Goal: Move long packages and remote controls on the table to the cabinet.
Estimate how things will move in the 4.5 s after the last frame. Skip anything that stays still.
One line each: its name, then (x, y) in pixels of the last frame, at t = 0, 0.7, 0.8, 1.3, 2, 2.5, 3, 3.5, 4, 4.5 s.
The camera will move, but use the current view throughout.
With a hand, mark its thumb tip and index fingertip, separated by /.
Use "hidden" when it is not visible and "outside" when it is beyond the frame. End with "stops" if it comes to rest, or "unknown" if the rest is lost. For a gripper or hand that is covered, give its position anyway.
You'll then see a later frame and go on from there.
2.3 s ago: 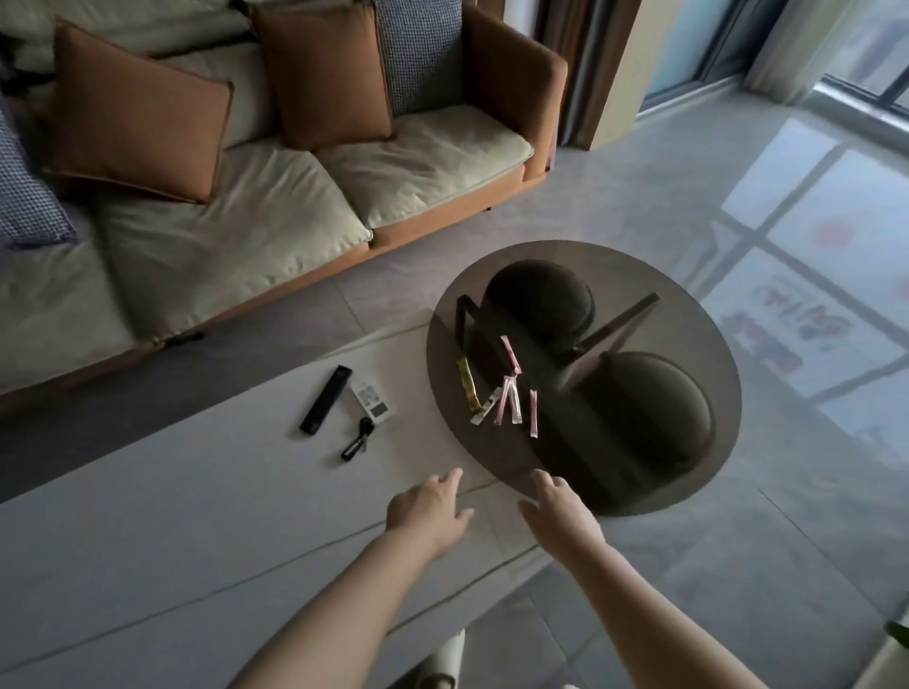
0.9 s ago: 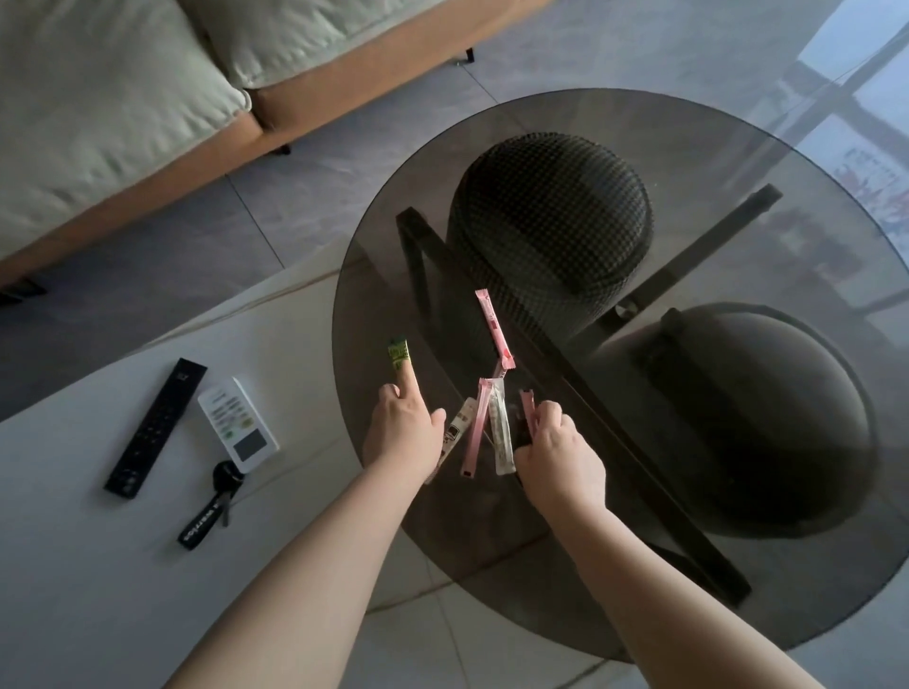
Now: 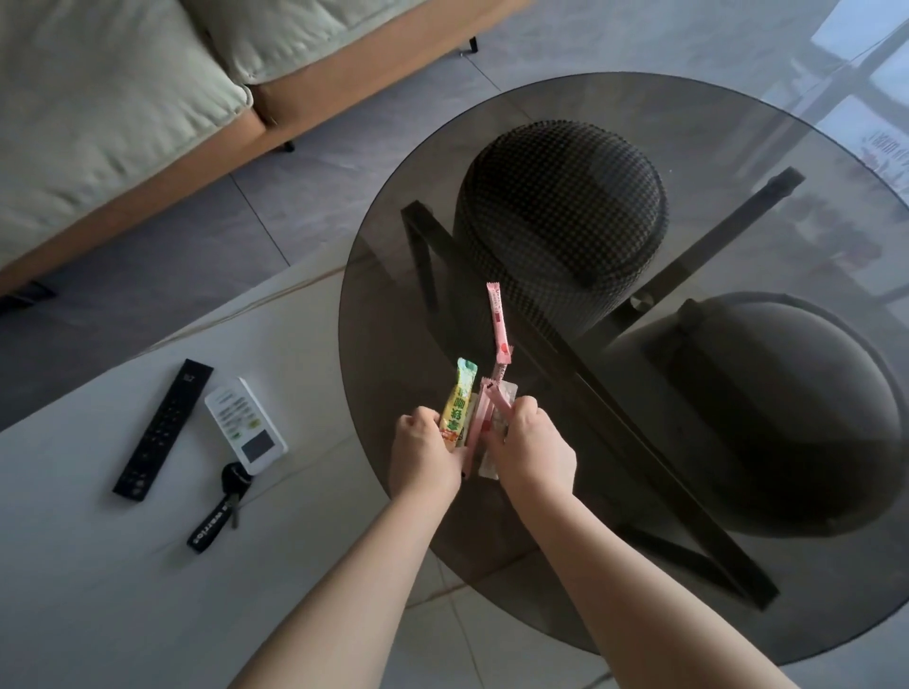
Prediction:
green and white snack packets: (456, 409) (412, 427) (406, 431) (389, 545) hidden hidden hidden hidden hidden hidden
bunch of pink and white stick packets: (493, 419) (463, 419) (462, 424) (551, 534) hidden hidden hidden hidden hidden hidden
left hand: (463, 440)/(437, 417) (420, 455)/(408, 455) (413, 458)/(401, 461) (420, 545)/(392, 577) unknown
right hand: (492, 421)/(510, 416) (466, 435)/(480, 434) (461, 443)/(476, 446) (514, 564)/(517, 551) unknown

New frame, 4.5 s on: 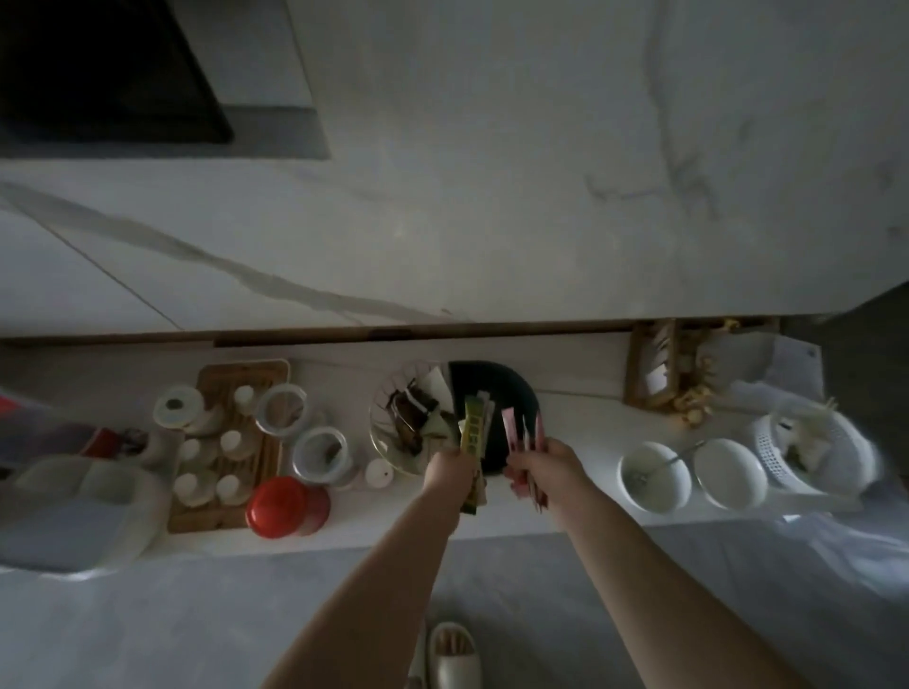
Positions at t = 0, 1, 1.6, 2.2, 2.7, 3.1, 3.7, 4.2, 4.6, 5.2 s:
green and white snack packets: (474, 443) (443, 442) hidden hidden hidden hidden hidden hidden hidden hidden
bunch of pink and white stick packets: (525, 452) (484, 421) (484, 421) hidden hidden hidden hidden hidden hidden hidden
left hand: (468, 461)/(476, 459) (408, 500)/(402, 485) outside unknown
right hand: (508, 460)/(511, 452) (452, 490)/(452, 471) outside outside unknown

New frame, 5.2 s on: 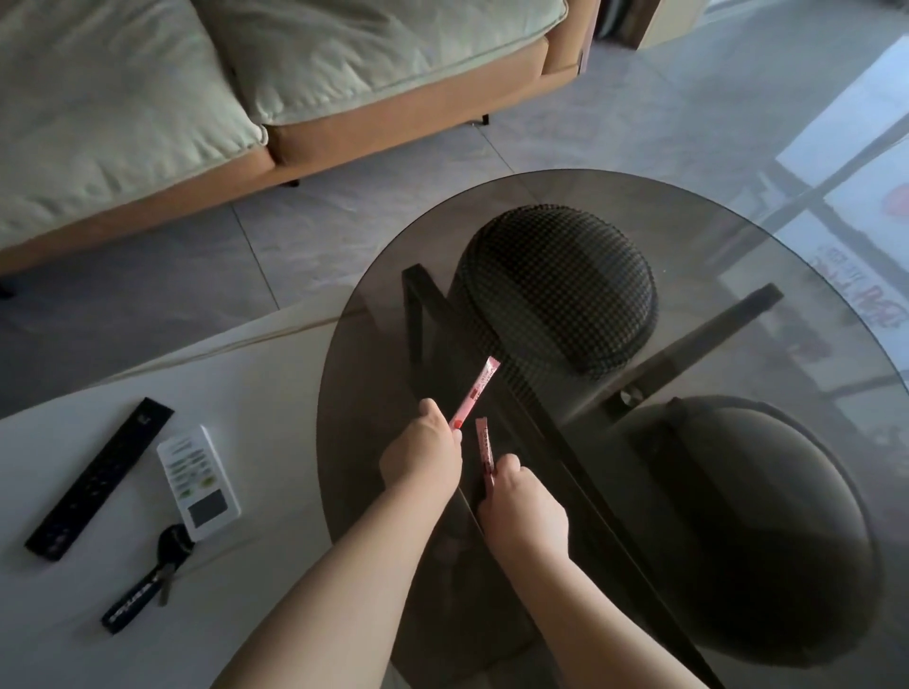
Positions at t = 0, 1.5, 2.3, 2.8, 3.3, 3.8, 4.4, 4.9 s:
bright pink stick packet: (473, 393) (144, 546) (171, 530) (118, 481) (122, 468) (104, 532) outside hidden
darker pink stick packet: (486, 455) (249, 512) (205, 466) (217, 470) (223, 478) (198, 508) outside hidden
black remote control: (99, 479) (99, 479) (99, 479) (111, 458) (129, 457) (107, 542) outside hidden
white remote control: (199, 482) (199, 482) (193, 469) (211, 472) (212, 478) (181, 510) outside hidden
keys with black strap: (153, 575) (153, 575) (176, 549) (91, 482) (107, 468) (73, 543) outside hidden
left hand: (454, 421)/(433, 413) (122, 584)/(121, 590) (150, 562)/(142, 557) (106, 499)/(66, 498) (106, 502)/(79, 501) (103, 549)/(83, 575) outside unknown
right hand: (493, 482)/(498, 474) (254, 536)/(250, 550) (160, 507)/(222, 459) (185, 513)/(231, 487) (195, 517)/(235, 492) (154, 564)/(206, 527) outside unknown

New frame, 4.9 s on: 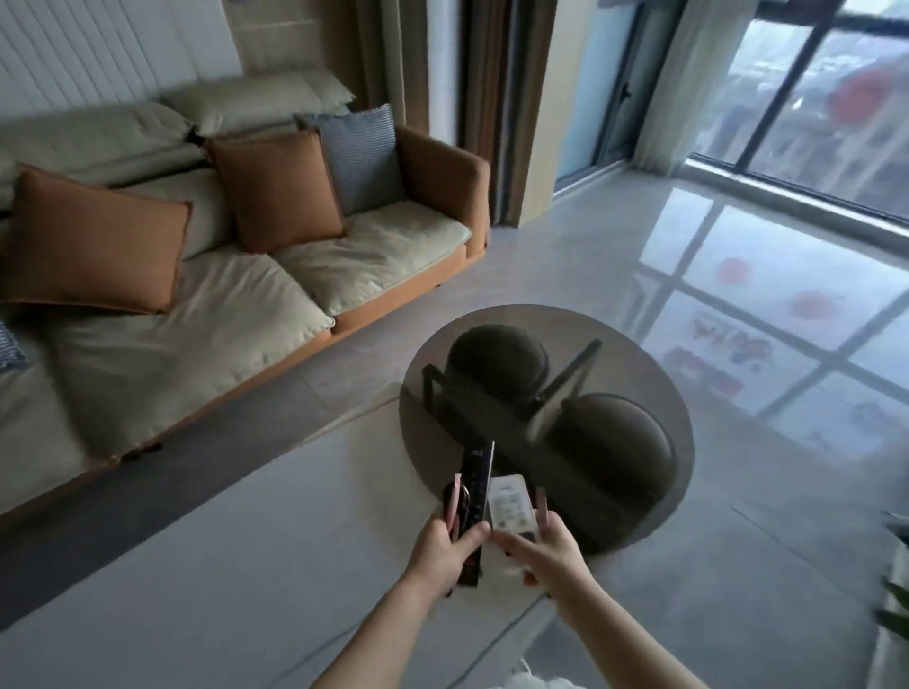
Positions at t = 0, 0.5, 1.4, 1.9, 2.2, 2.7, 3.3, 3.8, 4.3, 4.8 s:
bright pink stick packet: (453, 504) (708, 641) outside outside hidden outside outside outside outside outside
darker pink stick packet: (541, 511) outside hidden hidden hidden hidden outside outside outside hidden
black remote control: (473, 511) (722, 659) outside outside outside outside outside outside stops
white remote control: (511, 509) outside hidden hidden hidden outside outside outside outside outside
keys with black strap: (454, 496) (718, 643) outside hidden hidden outside outside outside outside outside
left hand: (488, 524)/(470, 515) outside/(733, 675) outside unknown
right hand: (488, 529)/(515, 518) outside unknown

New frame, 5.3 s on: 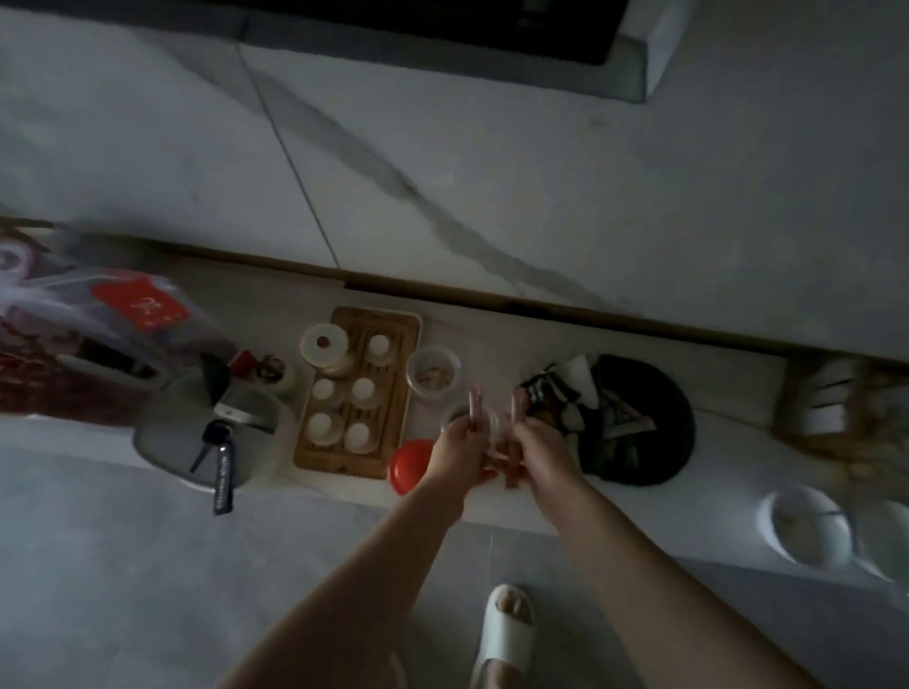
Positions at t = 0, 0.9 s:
bright pink stick packet: (474, 412) (666, 427)
darker pink stick packet: (514, 433) (671, 428)
left hand: (483, 442)/(499, 427) (652, 446)/(651, 423)
right hand: (506, 424)/(490, 425) (684, 449)/(667, 439)

